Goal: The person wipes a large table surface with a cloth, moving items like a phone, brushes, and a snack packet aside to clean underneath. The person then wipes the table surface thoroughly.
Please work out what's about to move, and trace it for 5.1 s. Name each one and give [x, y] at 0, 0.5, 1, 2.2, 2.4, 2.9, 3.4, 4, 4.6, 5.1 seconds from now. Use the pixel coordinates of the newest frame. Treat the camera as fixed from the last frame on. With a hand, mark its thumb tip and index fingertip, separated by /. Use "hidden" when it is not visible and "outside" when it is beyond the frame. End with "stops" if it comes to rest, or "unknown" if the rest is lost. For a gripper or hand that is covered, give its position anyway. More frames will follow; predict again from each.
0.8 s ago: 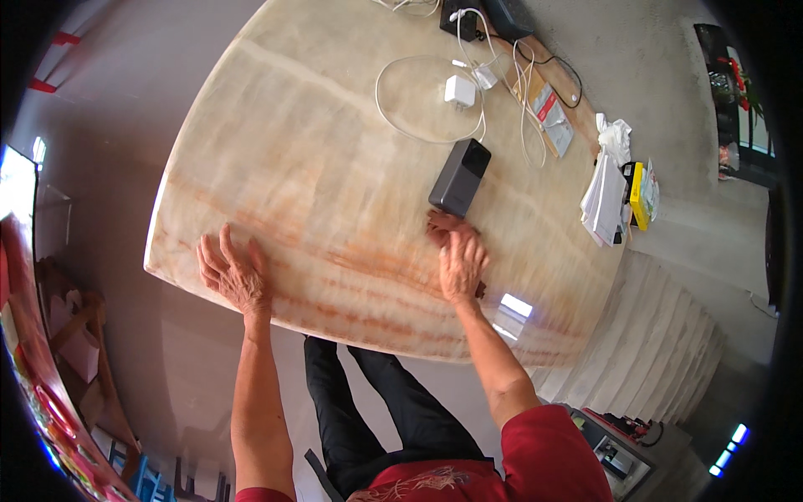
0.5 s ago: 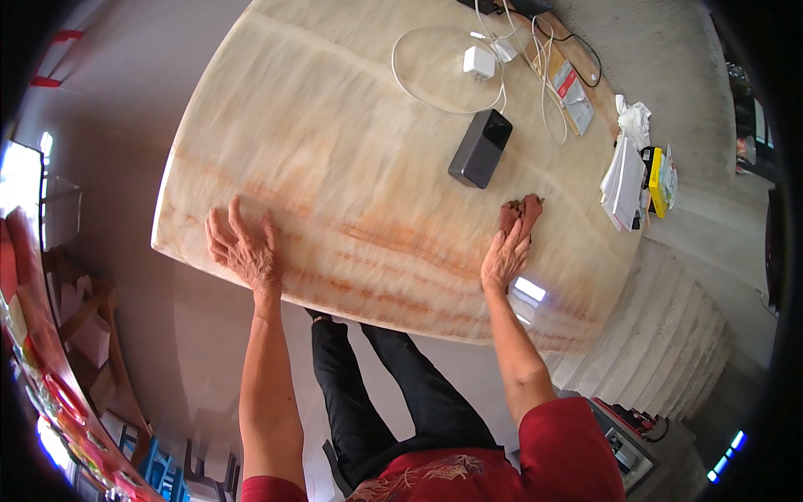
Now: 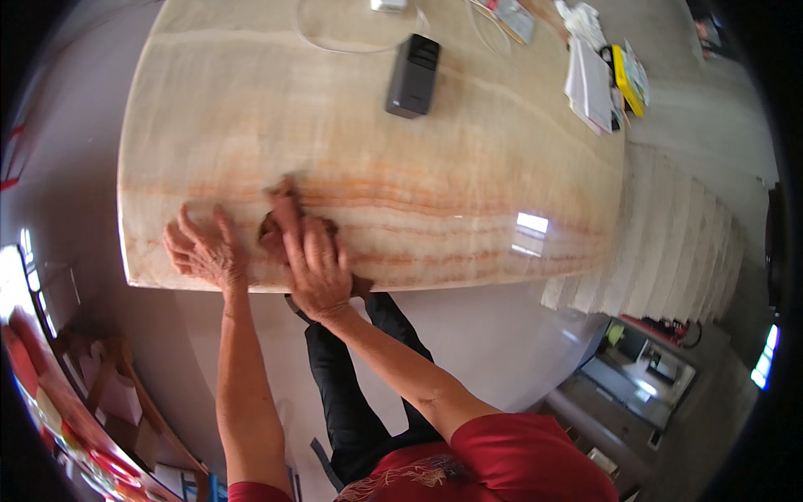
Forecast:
brown cloth: [296, 233] [453, 234] [552, 230] [182, 188] [166, 126] [179, 18] outside [168, 204] [178, 156] outside
left hand: [220, 209]/[183, 207] [198, 205]/[165, 204] [206, 236]/[171, 236] [142, 239]/[124, 237] [134, 215]/[141, 221] [141, 229]/[145, 234] [149, 227]/[149, 233] [105, 264]/[132, 245] [136, 206]/[133, 209] [145, 184]/[147, 195]
right hand: [287, 266]/[295, 228] [438, 255]/[461, 231] [542, 240]/[555, 229] [193, 210]/[174, 188] [175, 147]/[160, 124] [183, 36]/[175, 14] [195, 7]/outside [144, 249]/[156, 244] [192, 184]/[172, 152] outside

